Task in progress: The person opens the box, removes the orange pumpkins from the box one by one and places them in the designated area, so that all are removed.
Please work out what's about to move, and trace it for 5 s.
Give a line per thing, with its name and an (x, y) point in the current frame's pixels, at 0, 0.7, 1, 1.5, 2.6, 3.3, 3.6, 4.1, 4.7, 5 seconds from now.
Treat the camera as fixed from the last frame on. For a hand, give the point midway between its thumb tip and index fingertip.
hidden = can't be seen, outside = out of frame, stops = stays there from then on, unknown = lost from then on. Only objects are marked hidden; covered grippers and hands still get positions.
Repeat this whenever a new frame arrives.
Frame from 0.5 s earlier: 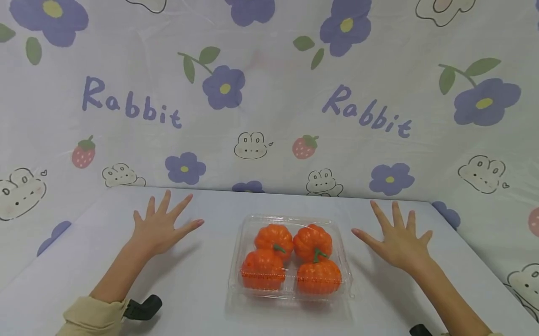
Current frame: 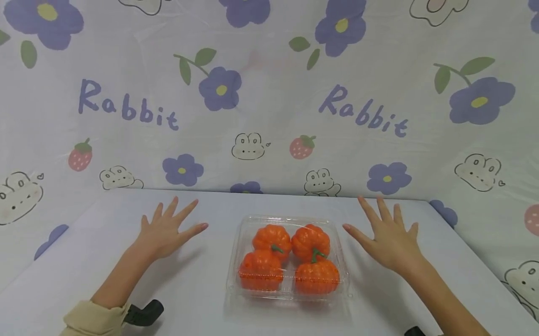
left hand: (213, 209) (229, 210) (232, 215) (232, 219) (240, 244) (238, 253) (238, 258) (239, 264) stops
right hand: (348, 208) (324, 213) (311, 216) (296, 222) (271, 237) (256, 247) (253, 255) (252, 260) stops

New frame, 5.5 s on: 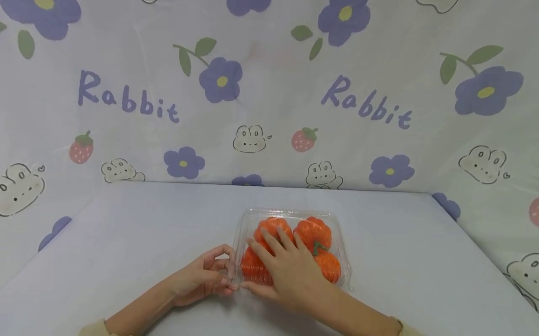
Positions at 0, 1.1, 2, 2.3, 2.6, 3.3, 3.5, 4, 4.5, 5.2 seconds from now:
left hand: (241, 260) (243, 248) (242, 243) stops
right hand: (252, 252) (253, 250) (257, 253) (265, 253) (273, 255) (291, 258) (295, 259) (304, 261) (317, 257) (331, 248)

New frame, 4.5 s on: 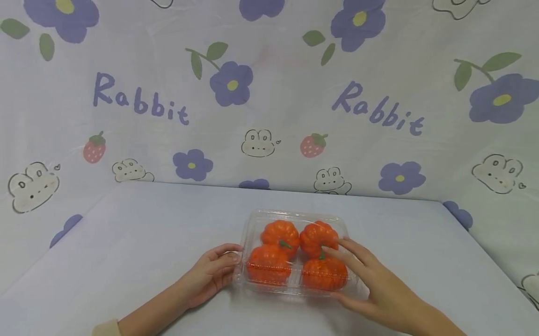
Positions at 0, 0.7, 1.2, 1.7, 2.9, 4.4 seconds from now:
right hand: (326, 263) (340, 255) (345, 256) (352, 265) (355, 274) (355, 281)

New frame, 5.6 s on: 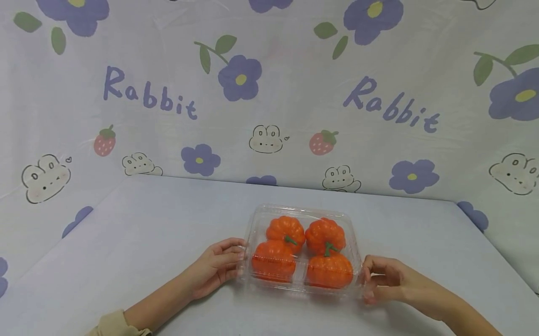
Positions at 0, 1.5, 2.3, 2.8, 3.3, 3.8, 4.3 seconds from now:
clear plastic clamshell box: (302, 248) (303, 244) (303, 242) (304, 242) (304, 236) (303, 233) (304, 232)
left hand: (252, 242) (255, 230) (258, 221) stops
right hand: (362, 276) (361, 243) (356, 229) (357, 218) (352, 207) (349, 202) (348, 197)

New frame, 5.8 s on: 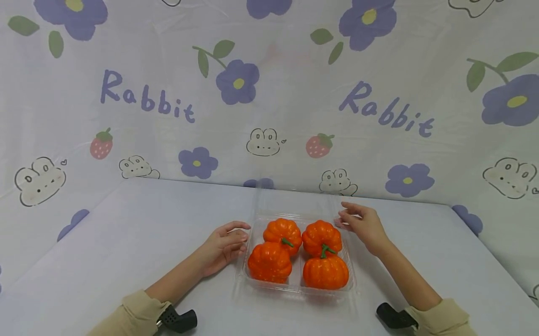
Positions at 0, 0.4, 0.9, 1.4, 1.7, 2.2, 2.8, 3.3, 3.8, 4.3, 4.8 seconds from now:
small orange pumpkin: (323, 239) (323, 239) (323, 239) (323, 239) (323, 239) (323, 239) (323, 239) (321, 239) (323, 236) (326, 230) (330, 226)
right hand: (339, 205) (339, 207) (340, 208) (339, 207) (339, 205) (332, 213) (326, 224) (326, 227) (327, 223) (330, 216) (332, 211)

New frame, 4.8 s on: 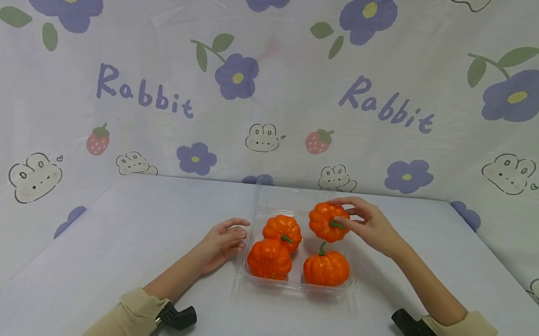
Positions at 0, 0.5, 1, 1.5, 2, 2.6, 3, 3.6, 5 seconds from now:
small orange pumpkin: (329, 222) (333, 218) (335, 215) (338, 212) (339, 210) (341, 208) (347, 206) (357, 205) (363, 215)
right hand: (332, 208) (335, 207) (339, 203) (340, 203) (339, 203) (341, 201) (348, 198) (356, 197) (361, 207)

